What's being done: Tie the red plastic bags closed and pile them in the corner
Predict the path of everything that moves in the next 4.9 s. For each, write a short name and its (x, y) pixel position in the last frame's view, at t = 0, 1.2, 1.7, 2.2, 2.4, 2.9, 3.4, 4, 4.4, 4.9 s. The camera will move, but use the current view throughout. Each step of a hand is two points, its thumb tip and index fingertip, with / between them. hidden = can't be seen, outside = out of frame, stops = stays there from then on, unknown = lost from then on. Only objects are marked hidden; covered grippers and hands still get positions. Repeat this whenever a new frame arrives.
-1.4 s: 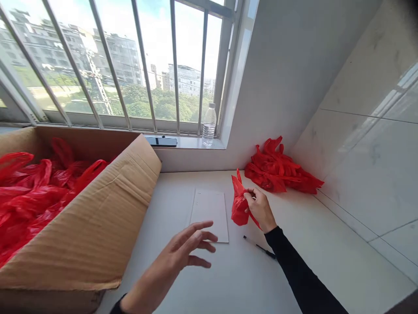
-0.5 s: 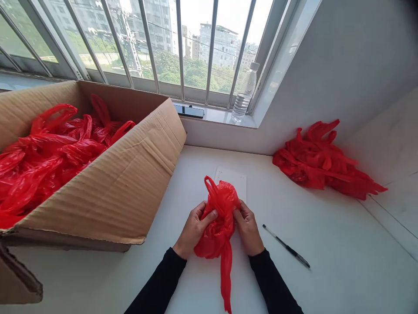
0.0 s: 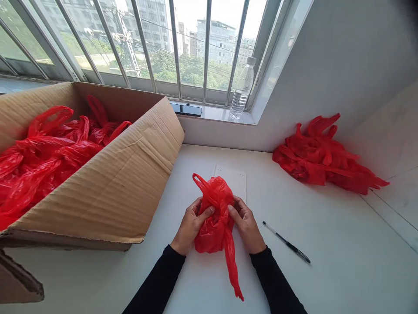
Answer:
red plastic bag: (214, 218) (211, 214) (217, 208) (222, 214) (220, 214) (217, 214) (225, 207) (224, 206) (221, 207) (218, 209)
left hand: (216, 207)/(217, 199) (210, 203)/(213, 203) (215, 211)/(217, 203) (224, 217)/(224, 214) (223, 216)/(223, 214) (212, 205)/(216, 210) (222, 217)/(222, 199) (218, 212)/(221, 202) (213, 206)/(217, 202) (216, 209)/(216, 197)
right hand: (230, 205)/(225, 197) (226, 212)/(220, 207) (230, 209)/(224, 201) (229, 210)/(224, 206) (227, 211)/(222, 203) (227, 212)/(222, 201) (234, 207)/(231, 193) (232, 209)/(230, 194) (228, 211)/(226, 196) (224, 219)/(223, 198)

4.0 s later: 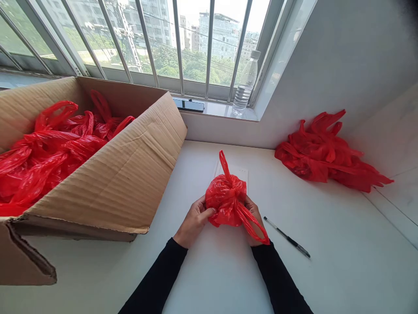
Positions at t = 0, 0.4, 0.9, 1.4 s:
left hand: (220, 206)/(222, 197) (215, 200)/(219, 197) (218, 203)/(218, 191) (225, 222)/(222, 193)
right hand: (233, 204)/(232, 189) (230, 205)/(228, 191) (226, 213)/(225, 192) (238, 204)/(236, 199)

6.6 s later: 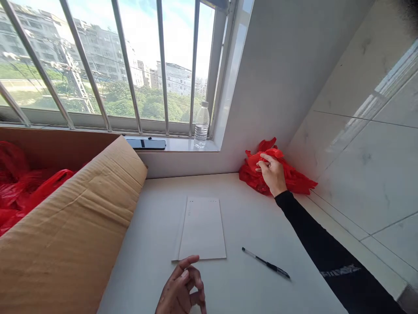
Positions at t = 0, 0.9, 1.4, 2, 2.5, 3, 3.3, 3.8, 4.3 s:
red plastic bag: (260, 167) (205, 288) (206, 282) (200, 272) (205, 263) (211, 254) (206, 261) (210, 253) (212, 254)
left hand: (187, 269)/(198, 259) (207, 269)/(206, 259) (194, 260)/(202, 265) (193, 268)/(188, 236) (201, 270)/(189, 234) (206, 270)/(205, 249) (200, 261)/(204, 249) (211, 278)/(207, 247) (213, 281)/(208, 248)
right hand: (259, 160)/(260, 153) (212, 252)/(204, 250) (216, 250)/(207, 244) (213, 256)/(206, 248) (212, 261)/(208, 239) (221, 250)/(216, 238) (214, 258)/(211, 241) (220, 257)/(219, 245) (220, 249)/(220, 236)

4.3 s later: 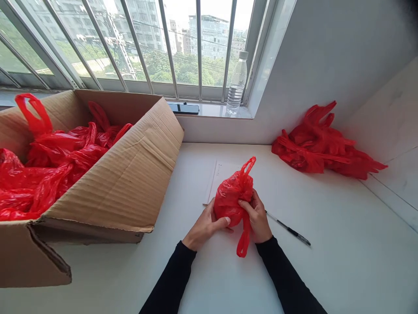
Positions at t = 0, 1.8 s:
red plastic bag: (233, 201) (191, 169)
left hand: (232, 217)/(230, 197) (147, 139)/(161, 126)
right hand: (241, 199)/(241, 190) (257, 200)/(249, 196)

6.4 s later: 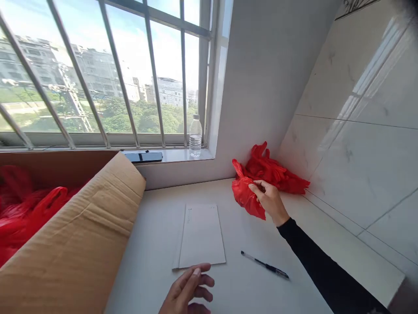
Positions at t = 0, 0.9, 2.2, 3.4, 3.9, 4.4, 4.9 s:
red plastic bag: (248, 194) (199, 287) (201, 301) (201, 268) (206, 261) (203, 257) (207, 259)
left hand: (204, 261)/(212, 261) (200, 262)/(201, 260) (203, 263)/(203, 265) (194, 257)/(192, 245) (203, 263)/(201, 250) (200, 275)/(196, 241) (200, 263)/(198, 247)
right hand: (251, 184)/(250, 185) (211, 254)/(206, 257) (209, 262)/(205, 263) (213, 253)/(207, 245) (214, 252)/(211, 247) (213, 254)/(211, 240) (213, 254)/(210, 244)

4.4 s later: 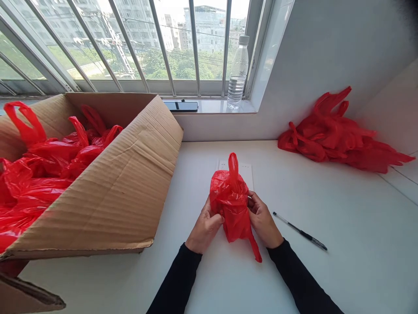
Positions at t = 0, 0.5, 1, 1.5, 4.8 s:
red plastic bag: (231, 203) (234, 206) (228, 205) (226, 201) (92, 176)
left hand: (227, 216)/(225, 189) (228, 207)/(226, 194) (223, 203)/(220, 190) (229, 214)/(224, 196) (87, 201)/(97, 190)

